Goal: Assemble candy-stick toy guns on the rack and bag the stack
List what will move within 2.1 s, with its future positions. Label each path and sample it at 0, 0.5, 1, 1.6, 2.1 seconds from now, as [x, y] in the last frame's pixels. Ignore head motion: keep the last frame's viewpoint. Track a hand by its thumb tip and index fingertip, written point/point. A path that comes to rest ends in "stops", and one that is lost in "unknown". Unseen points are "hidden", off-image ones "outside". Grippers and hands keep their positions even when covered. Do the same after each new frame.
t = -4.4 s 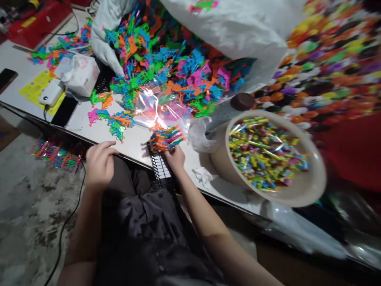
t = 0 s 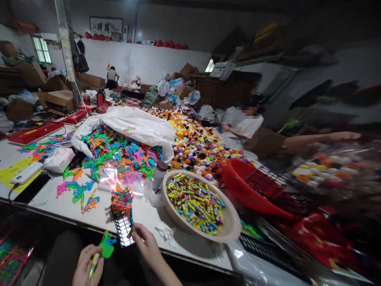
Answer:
green and blue candy-stick toy guns: [106, 245] [95, 250] [105, 259] [112, 271] [114, 215]
orange and blue candy-stick toy gun: [130, 218] [129, 225] [125, 237] [140, 210] [134, 211]
left hand: [101, 257]/[100, 251] [88, 268]/[92, 255] [104, 276]/[100, 259] [110, 283]/[105, 274] [113, 222]/[107, 219]
right hand: [132, 232]/[128, 229] [132, 236]/[129, 231] [131, 231]/[131, 229] [133, 214]/[134, 212] [131, 216]/[133, 215]

